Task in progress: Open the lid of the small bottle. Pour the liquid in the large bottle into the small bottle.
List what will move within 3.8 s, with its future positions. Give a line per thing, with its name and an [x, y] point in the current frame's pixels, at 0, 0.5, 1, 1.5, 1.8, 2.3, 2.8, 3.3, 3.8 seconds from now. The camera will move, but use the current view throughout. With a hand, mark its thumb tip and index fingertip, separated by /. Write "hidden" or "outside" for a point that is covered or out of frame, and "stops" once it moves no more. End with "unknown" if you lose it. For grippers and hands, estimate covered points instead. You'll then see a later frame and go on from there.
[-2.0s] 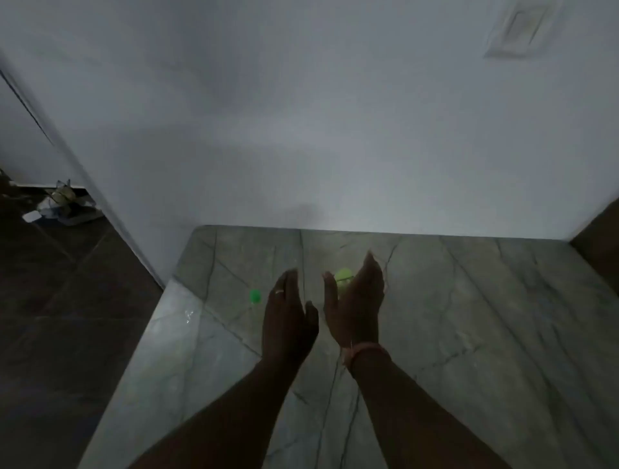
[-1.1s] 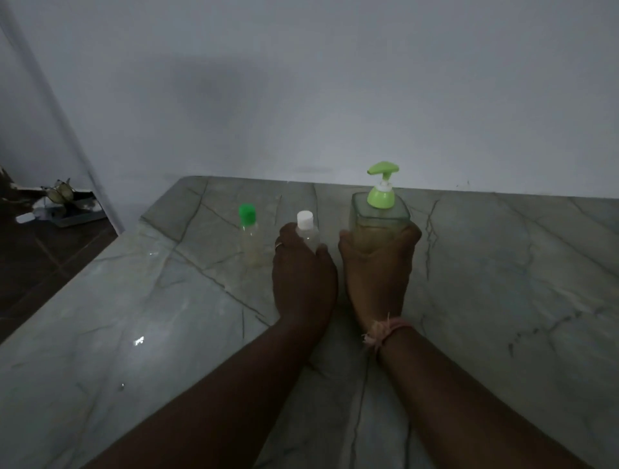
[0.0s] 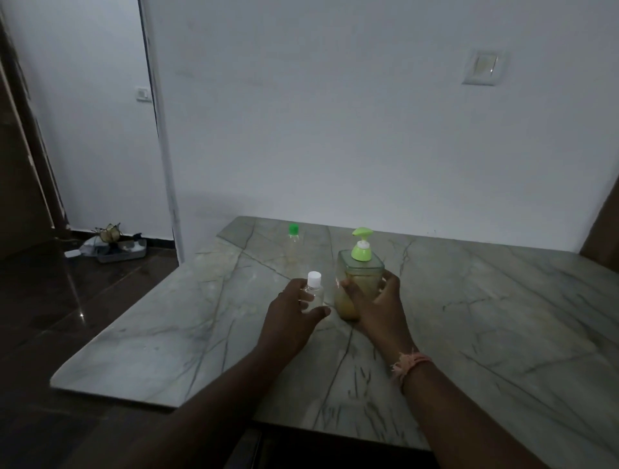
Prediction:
small clear plastic bottle: [313, 300] [300, 294] [294, 289] [287, 287] [282, 290] [279, 286] [277, 284] [262, 278] [263, 277]
small white bottle cap: [314, 278] [311, 270] hidden hidden hidden hidden [278, 269] [289, 267] [286, 284]
left hand: [329, 308]/[313, 285] [317, 294]/[304, 270] [301, 302]/[303, 282] [304, 295]/[294, 283] [301, 296]/[301, 291] [293, 288]/[286, 285] [293, 286]/[283, 283] [283, 280]/[269, 277] [281, 282]/[268, 272]
right hand: [346, 278]/[377, 267] [294, 258]/[311, 266] [293, 265]/[300, 277] [290, 246]/[304, 283] [276, 255]/[291, 279] [271, 257]/[281, 266] [271, 255]/[276, 259] [288, 268]/[284, 263] [287, 271]/[289, 268]

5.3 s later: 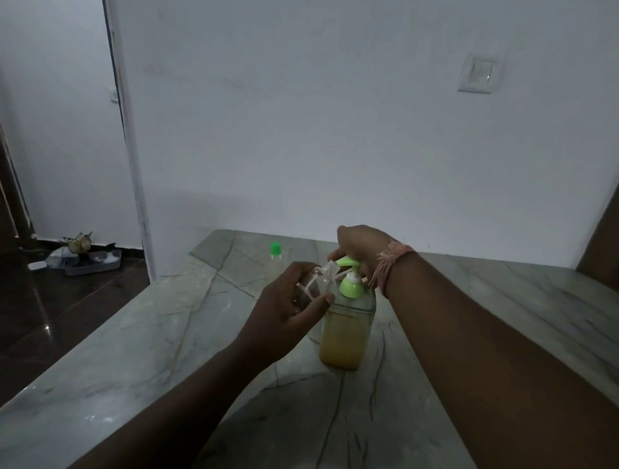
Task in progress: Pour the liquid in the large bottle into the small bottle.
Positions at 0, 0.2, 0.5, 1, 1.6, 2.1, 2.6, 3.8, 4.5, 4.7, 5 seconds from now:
left hand: [333, 295]/[324, 277] [335, 295]/[329, 275] [334, 295]/[325, 272] [331, 294]/[319, 276] [319, 293]/[309, 284] [317, 291]/[317, 278] [299, 284]/[317, 283] stops

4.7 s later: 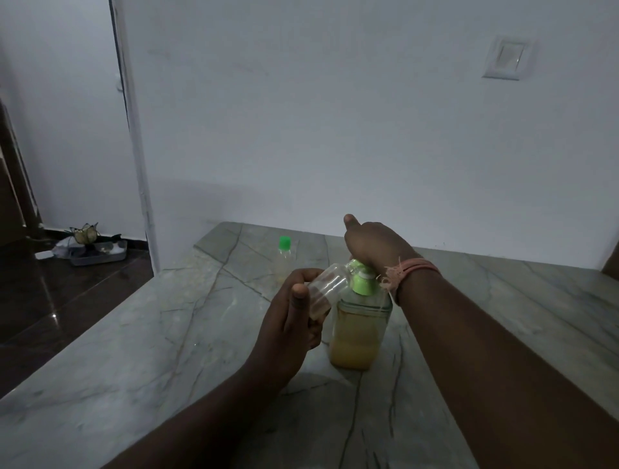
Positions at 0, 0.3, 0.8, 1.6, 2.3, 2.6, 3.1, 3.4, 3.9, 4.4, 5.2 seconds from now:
right hand: [356, 227]/[341, 234] [351, 227]/[338, 244] [342, 214]/[350, 247] [342, 220]/[353, 246] [337, 221]/[352, 247] [340, 223]/[351, 248] [338, 219]/[351, 250] [339, 221]/[347, 248] [338, 219]/[351, 248] [340, 220]/[343, 247] [351, 222]/[364, 240]

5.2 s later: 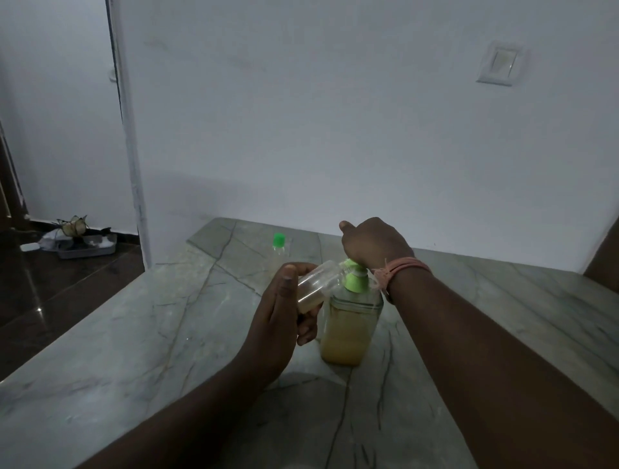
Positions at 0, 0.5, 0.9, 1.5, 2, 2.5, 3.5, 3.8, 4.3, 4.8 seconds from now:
right hand: [344, 221]/[357, 239] [342, 217]/[355, 233] [345, 217]/[360, 232] [338, 214]/[354, 230] [338, 212]/[355, 232] [336, 214]/[353, 236] [336, 213]/[352, 237] [333, 212]/[351, 234] [334, 214]/[353, 234] [347, 213]/[342, 241]

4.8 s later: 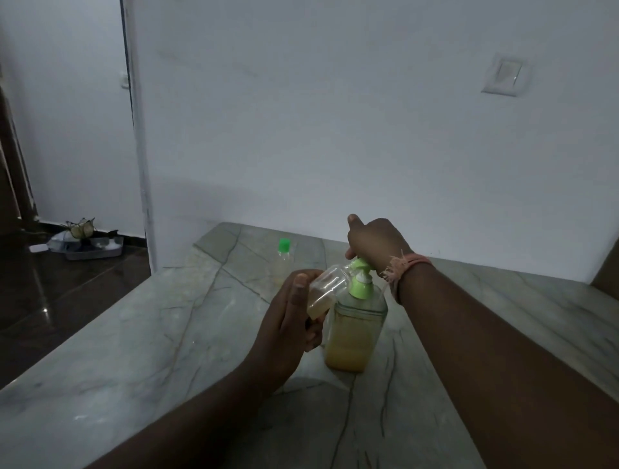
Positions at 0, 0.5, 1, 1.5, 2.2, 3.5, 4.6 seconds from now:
right hand: [353, 221]/[348, 248] [345, 224]/[346, 246] [341, 223]/[349, 250] [344, 223]/[348, 250] [343, 229]/[342, 244] [342, 225]/[346, 249] [337, 226]/[352, 249]

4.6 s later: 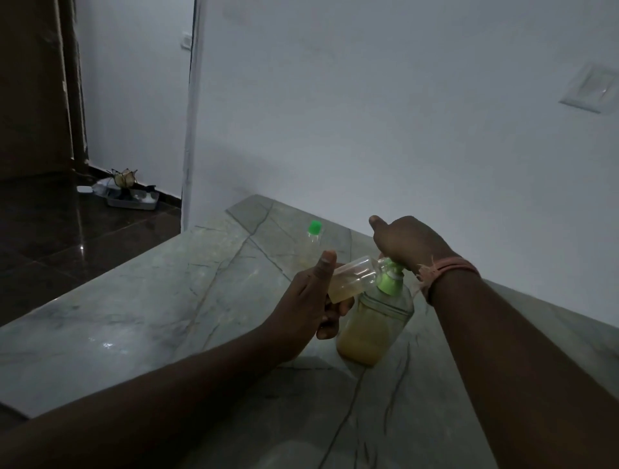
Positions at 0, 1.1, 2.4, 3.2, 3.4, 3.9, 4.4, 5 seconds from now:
left hand: [330, 256]/[361, 276] [332, 258]/[356, 284] [332, 255]/[355, 280] [340, 263]/[358, 285] stops
right hand: [375, 217]/[384, 243] [376, 223]/[379, 249] [378, 221]/[381, 246] [396, 214]/[387, 249] [388, 219]/[386, 247] [387, 222]/[393, 245] [380, 223]/[387, 247] [380, 225]/[389, 249]

